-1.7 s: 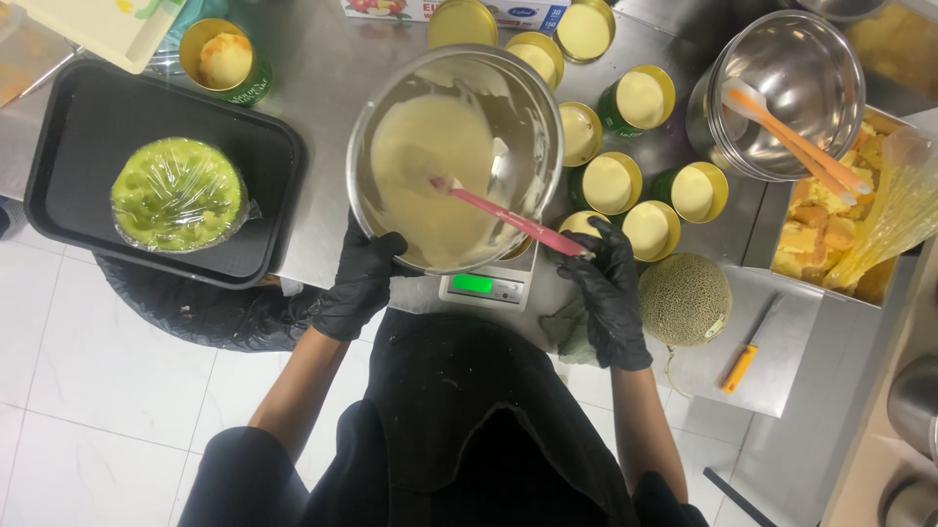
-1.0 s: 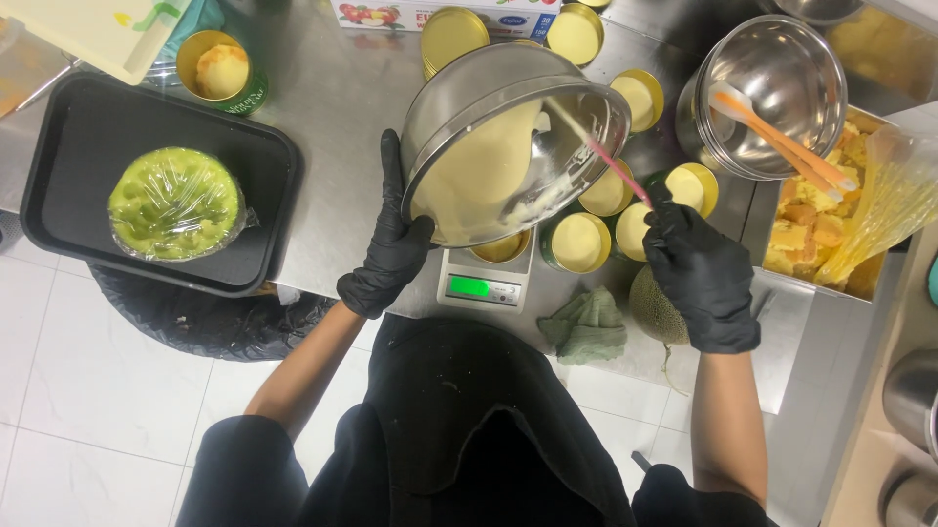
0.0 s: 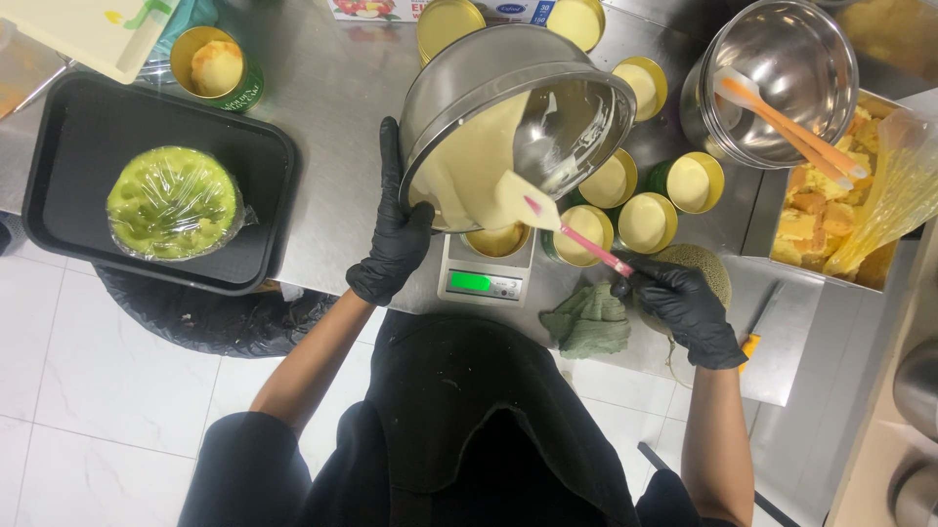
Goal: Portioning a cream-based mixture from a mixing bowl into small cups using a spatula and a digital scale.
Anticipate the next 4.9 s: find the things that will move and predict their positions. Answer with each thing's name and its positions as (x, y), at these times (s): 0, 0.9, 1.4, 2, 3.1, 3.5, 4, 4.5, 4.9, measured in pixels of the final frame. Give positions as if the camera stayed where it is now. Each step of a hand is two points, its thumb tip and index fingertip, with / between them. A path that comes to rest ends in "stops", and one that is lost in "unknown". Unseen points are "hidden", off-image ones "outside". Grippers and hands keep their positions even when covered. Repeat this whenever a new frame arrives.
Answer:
steel mixing bowl of cream: (514, 127) (516, 128) (518, 130) (520, 130) (487, 113) (480, 104) (469, 87) (450, 82) (437, 84)
pink-handled spatula: (566, 230) (565, 253) (578, 213) (554, 239) (579, 226) (590, 212) (565, 226) (552, 241) (558, 225)
left hand: (421, 215)/(392, 128) (424, 215)/(391, 132) (426, 211)/(397, 137) (429, 212)/(398, 138) (419, 196)/(413, 155) (416, 182)/(417, 153) (417, 171)/(422, 149) (403, 171)/(384, 124) (402, 185)/(353, 126)
right hand: (637, 288)/(621, 259) (629, 302)/(619, 275) (633, 279)/(629, 250) (613, 289)/(602, 267) (640, 287)/(638, 261) (647, 281)/(643, 249) (611, 280)/(608, 254) (600, 294)/(596, 275) (632, 290)/(628, 265)

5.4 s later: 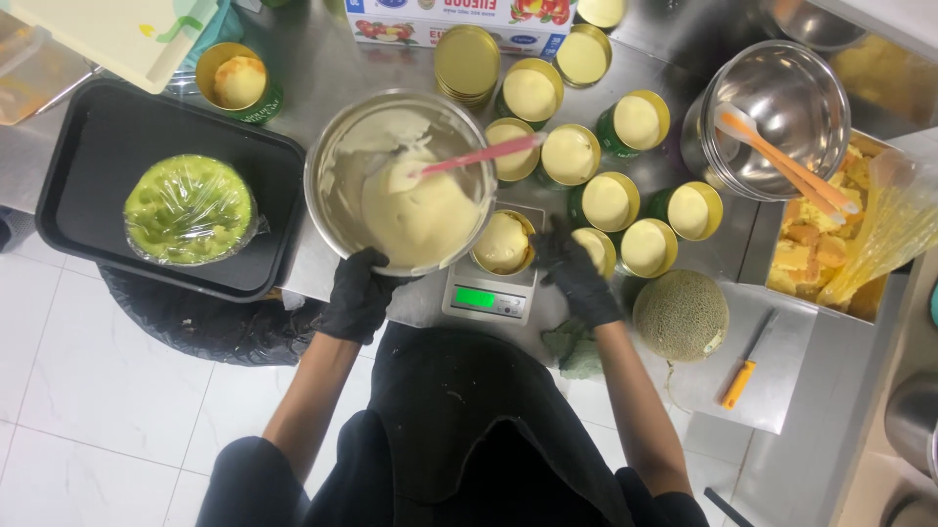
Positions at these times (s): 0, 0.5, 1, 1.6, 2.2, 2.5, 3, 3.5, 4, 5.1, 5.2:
steel mixing bowl of cream: (400, 183) (359, 211) stops
green and gold tin cup: (503, 242) (511, 249) (553, 238) (601, 242) (584, 297) (579, 310) (571, 300) (575, 235) (636, 231) (729, 255) (729, 255)
green and gold tin cup: (239, 82) (239, 82) (239, 82) (238, 86) (239, 88) (241, 77) (239, 75) (255, 48) (477, 240) (499, 261) (499, 261)
left hand: (380, 255)/(392, 251) (335, 280)/(349, 274) (248, 140)/(261, 157) (248, 105)/(252, 103) (238, 103)/(241, 97) (235, 100)/(241, 95) (229, 96)/(234, 91) (241, 85)/(237, 59) (448, 230)/(462, 198) (365, 294)/(369, 283) (349, 284)/(356, 270)
right hand: (539, 246)/(546, 219) (538, 267)/(531, 254) (570, 267)/(586, 232) (610, 273)/(635, 240) (613, 294)/(606, 295) (608, 300)/(601, 310) (600, 303)/(593, 294) (585, 263)/(606, 221) (653, 254)/(669, 222) (730, 276)/(754, 266) (706, 276)/(730, 261)

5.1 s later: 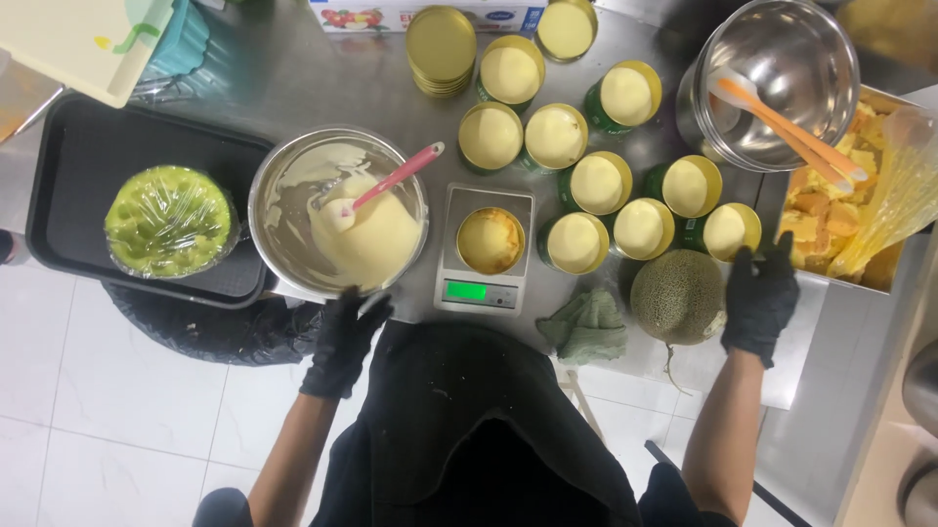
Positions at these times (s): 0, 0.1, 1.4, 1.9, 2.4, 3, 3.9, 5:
steel mixing bowl of cream: (339, 212) (339, 213) (501, 173) (528, 165) (521, 174) (525, 157) (521, 176) (520, 167)
pink-handled spatula: (384, 184) (384, 184) (494, 227) (521, 184) (587, 157) (546, 193) (557, 255) (565, 266)
left hand: (357, 295)/(362, 283) (339, 286)/(348, 270) (426, 255)/(382, 177) (431, 232)/(434, 197) (437, 234)/(409, 148) (426, 232)/(399, 158) (433, 236)/(399, 193) (435, 238)/(397, 188)
right hand: (737, 252)/(764, 240) (709, 254)/(736, 236) (557, 299)/(539, 253) (621, 233)/(588, 188) (651, 238)/(628, 187) (624, 258)/(610, 208) (609, 305)/(601, 286) (640, 325)/(628, 297)

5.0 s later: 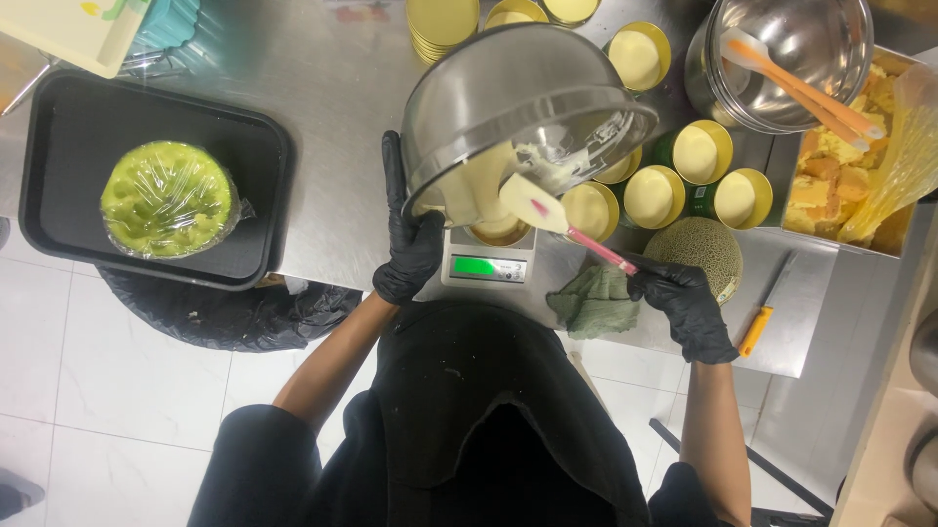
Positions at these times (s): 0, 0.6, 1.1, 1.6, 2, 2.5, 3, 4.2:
steel mixing bowl of cream: (525, 126) (486, 102) (471, 88) (436, 71) (425, 59) outside outside outside
pink-handled spatula: (569, 233) (580, 214) (579, 224) (535, 241) (561, 208) (657, 33) (630, 70) (650, 76)
left hand: (438, 204)/(397, 151) (420, 190)/(406, 151) (416, 177)/(410, 138) (408, 174)/(386, 140) (396, 169)/(348, 120) (516, 68)/outside (541, 52)/outside (531, 55)/outside
right hand: (646, 291)/(633, 263) (639, 281)/(636, 252) (625, 281)/(625, 260) (588, 292)/(588, 266) (617, 273)/(612, 268) (698, 106)/(699, 77) (679, 128)/(668, 119) (693, 136)/(687, 126)

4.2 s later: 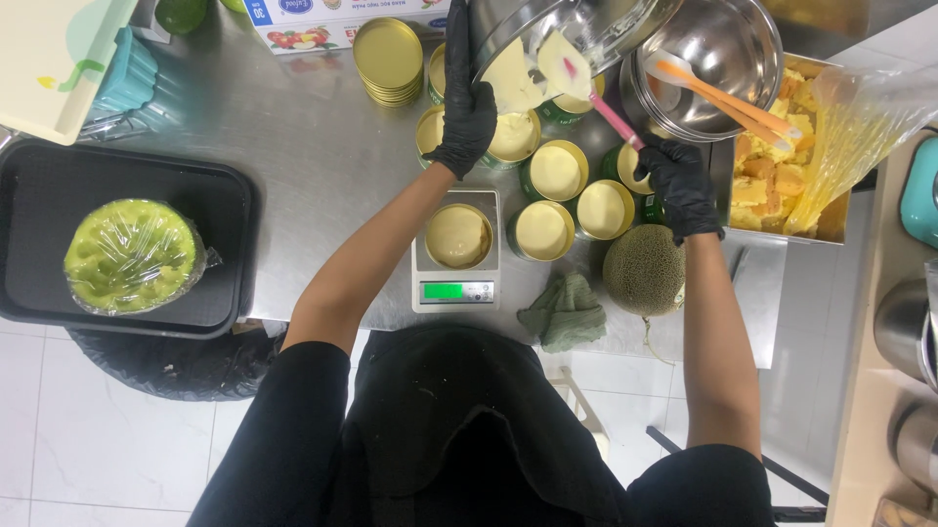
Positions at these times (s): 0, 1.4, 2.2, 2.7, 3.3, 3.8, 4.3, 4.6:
steel mixing bowl of cream: (572, 29) (516, 20) (488, 19) (436, 20) outside outside outside outside
pink-handled spatula: (594, 98) (565, 135) (574, 87) (539, 130) (499, 99) outside outside outside
left hand: (480, 88)/(460, 21) (465, 64)/(453, 50) (442, 50)/outside (401, 51)/(342, 2) (362, 70)/(315, 12) (373, 75)/outside (364, 60)/(338, 8) (380, 76)/outside
right hand: (640, 149)/(633, 141) (601, 198)/(603, 180) (605, 181)/(613, 144) (581, 217)/(582, 177) (579, 160)/(574, 141) outside outside outside

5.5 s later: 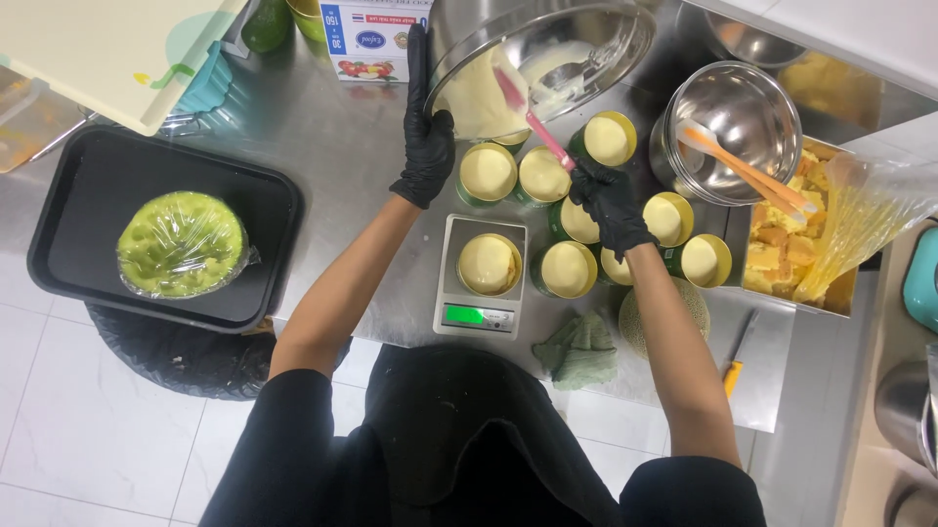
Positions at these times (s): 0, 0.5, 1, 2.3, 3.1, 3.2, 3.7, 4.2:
steel mixing bowl of cream: (536, 53) (533, 60) (516, 70) (452, 35) (480, 55) (518, 72) (698, 162) (746, 180)
pink-handled spatula: (532, 120) (542, 153) (568, 127) (525, 187) (571, 196) (629, 187) (806, 229) (725, 242)
left hand: (440, 126)/(423, 44) (442, 131)/(428, 63) (440, 128)/(411, 53) (414, 85)/(363, 31) (443, 110)/(396, 59) (468, 123)/(434, 78) (589, 210)/(582, 151) (619, 227)/(608, 186)
right hand: (578, 169)/(570, 160) (600, 204)/(590, 187) (621, 184)/(614, 165) (570, 241)/(567, 228) (615, 278)/(615, 263) (664, 275)/(663, 259) (824, 330)/(838, 296) (751, 321)/(754, 291)

